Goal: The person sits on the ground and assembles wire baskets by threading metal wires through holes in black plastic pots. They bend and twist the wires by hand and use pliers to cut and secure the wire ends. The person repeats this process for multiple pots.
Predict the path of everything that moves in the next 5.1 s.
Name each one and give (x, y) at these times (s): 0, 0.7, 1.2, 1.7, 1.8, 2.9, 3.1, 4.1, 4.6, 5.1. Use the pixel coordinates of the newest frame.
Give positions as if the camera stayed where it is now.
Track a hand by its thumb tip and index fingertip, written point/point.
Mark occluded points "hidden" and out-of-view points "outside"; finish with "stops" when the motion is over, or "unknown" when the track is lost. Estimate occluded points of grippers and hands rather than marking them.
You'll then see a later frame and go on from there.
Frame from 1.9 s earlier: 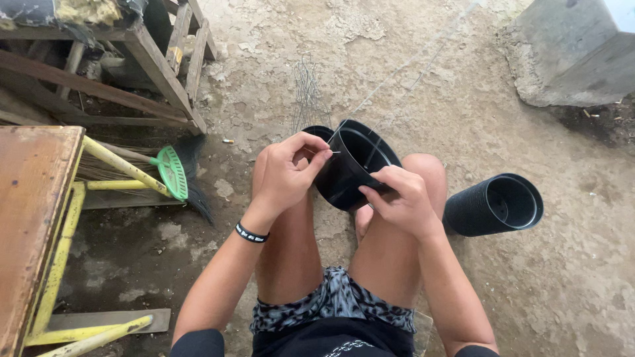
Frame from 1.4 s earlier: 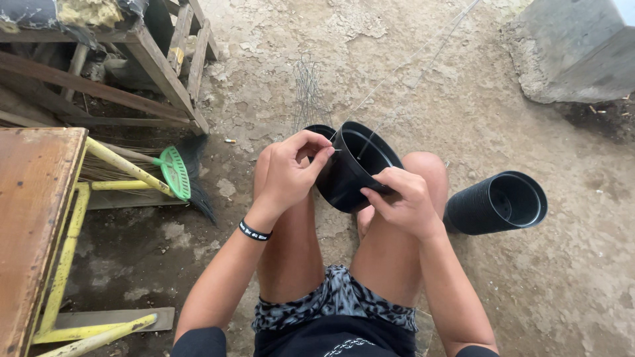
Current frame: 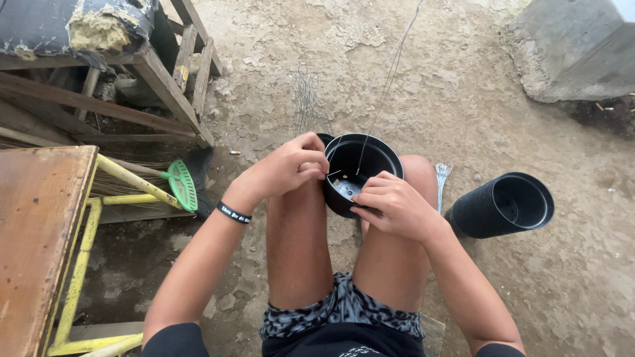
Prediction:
black plastic pot: (361, 175) (361, 177) (360, 169) (358, 172) (358, 172) (353, 171) (354, 172) (362, 174) (375, 150) (367, 154)
thin wire pot hanger: (389, 84) (391, 94) (378, 107) (363, 98) (370, 100) (358, 99) (350, 92) (340, 92) (353, 113) (346, 118)
left hand: (320, 175)/(324, 171) (326, 186)/(331, 185) (343, 190)/(345, 187) (348, 197)/(349, 186) (348, 197)/(349, 186) (350, 194)/(349, 198) (348, 198)/(350, 199) (342, 205)/(341, 201) (339, 168)/(338, 166) (328, 169)/(329, 161)
right hand: (355, 213)/(355, 204) (364, 216)/(365, 207) (383, 196)/(380, 189) (359, 177)/(358, 176) (361, 174)/(360, 174) (352, 158)/(350, 161) (353, 164)/(352, 165) (377, 214)/(372, 207) (360, 195)/(360, 187) (351, 195)/(353, 198)

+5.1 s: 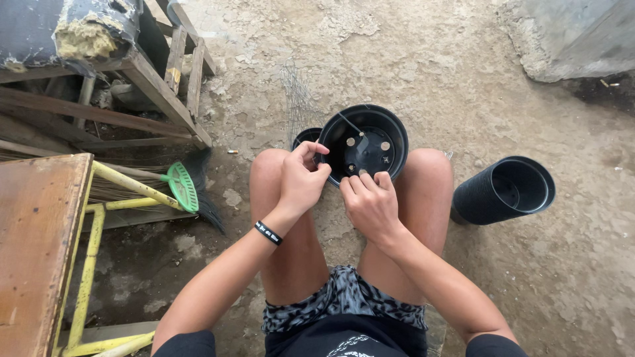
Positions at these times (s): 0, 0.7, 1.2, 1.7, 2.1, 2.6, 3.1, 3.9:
black plastic pot: (363, 146) (356, 227) (350, 154) (352, 163) (350, 164) (347, 164) (352, 164) (374, 130)
thin wire pot hanger: (340, 111) (322, 161) (393, 75) (408, 88) (397, 90) (372, 79) (389, 80) (390, 103)
left hand: (325, 163)/(326, 155) (316, 171)/(341, 170) (357, 167)/(350, 160) (359, 173)/(361, 165) (361, 172)/(357, 170) (357, 183)/(362, 175) (354, 178)/(359, 173) (349, 151)/(346, 151)
right hand: (349, 188)/(351, 191) (411, 249)/(405, 241) (413, 152)/(410, 137) (373, 147)/(370, 147) (370, 138)/(366, 141) (353, 134)/(352, 137) (360, 143)/(356, 138) (364, 172)/(370, 173)

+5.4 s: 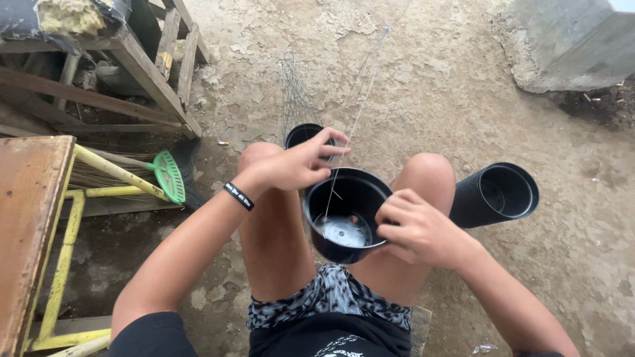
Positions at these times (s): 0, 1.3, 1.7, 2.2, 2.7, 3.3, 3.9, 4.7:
black plastic pot: (349, 213) (339, 184) (347, 179) (341, 187) (357, 151) (367, 162) stops
thin wire pot hanger: (361, 107) (310, 115) (321, 113) (324, 113) (373, 90) hidden hidden hidden
left hand: (329, 172)/(350, 141) (313, 40)/(336, 56) (323, 34)/(337, 47) (339, 47)/(350, 58) unknown
right hand: (384, 254)/(385, 237) (335, 225)/(345, 218) (338, 217)/(347, 213) (349, 220)/(350, 215) (351, 185)/(352, 184) (351, 175)/(351, 172) (325, 163)/(319, 155) (329, 178)/(325, 167)

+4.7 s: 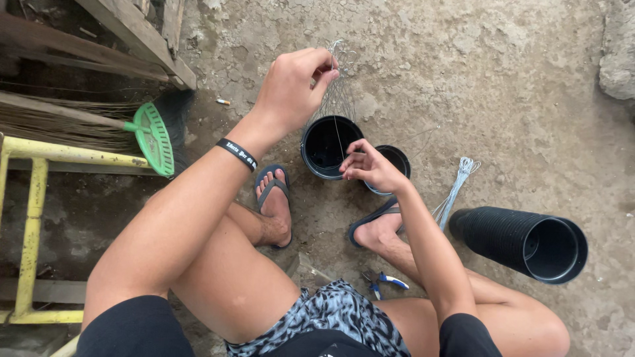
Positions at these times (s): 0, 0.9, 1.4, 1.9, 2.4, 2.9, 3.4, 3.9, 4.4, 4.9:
black plastic pot: (388, 167) (388, 167) (388, 167) (388, 167) (388, 167) (388, 167) (385, 168) (406, 156) (341, 144) (336, 146)
thin wire pot hanger: hidden hidden (425, 147) hidden hidden hidden hidden (494, 155) (341, 100) (338, 98)
right hand: (344, 170)/(342, 156) (358, 210)/(356, 209) (347, 164)/(352, 163) (346, 135)/(351, 138) (317, 119)/(319, 118) (330, 140)/(337, 132) (362, 185)/(370, 164) (380, 176)/(380, 168) (341, 179)/(327, 167) (307, 175)/(326, 170)

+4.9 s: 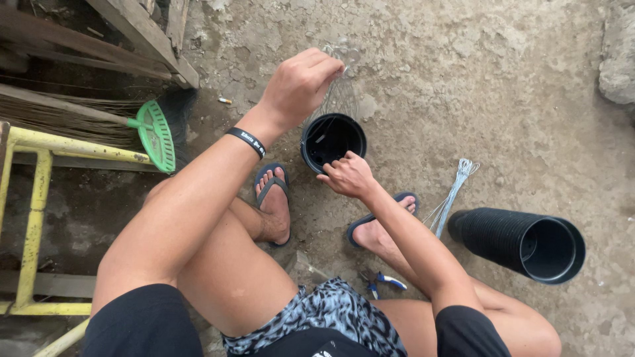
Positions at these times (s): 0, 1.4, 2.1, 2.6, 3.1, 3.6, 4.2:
bundle of silver wire hangers: (452, 194) (437, 194) (434, 139) (417, 149) (419, 158) (447, 179) (451, 266)
thin wire pot hanger: hidden hidden hidden (415, 132) (411, 116) (411, 118) (430, 167)
left hand: (341, 72)/(339, 66) (209, 55)/(216, 47) (343, 115)/(351, 105) (411, 131)/(400, 126) (404, 81)/(392, 87) (385, 35)/(376, 43) (448, 157)/(459, 146)
right hand: (306, 174)/(325, 170) (422, 205)/(438, 201) (418, 161)/(422, 161) (404, 173)/(412, 172) (407, 180)/(410, 178) (435, 185)/(447, 184) (454, 148)/(449, 148)

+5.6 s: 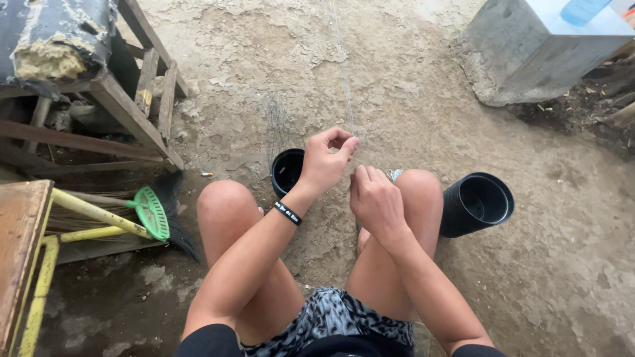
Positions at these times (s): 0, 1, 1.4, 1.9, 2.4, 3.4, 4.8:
thin wire pot hanger: (350, 114) (338, 125) (318, 139) (314, 144) (318, 153) (330, 177) (366, 171)
left hand: (356, 139)/(354, 143) (325, 94)/(329, 99) (287, 80)/(291, 84) (279, 76)/(284, 81) (285, 81)/(290, 86) (316, 116)/(318, 115) (367, 175)/(364, 172)
right hand: (352, 179)/(358, 183) (355, 199)/(367, 204) (353, 223)/(360, 222) (352, 236)/(364, 245) (347, 253)/(357, 245) (332, 273)/(342, 250) (375, 173)/(375, 168)

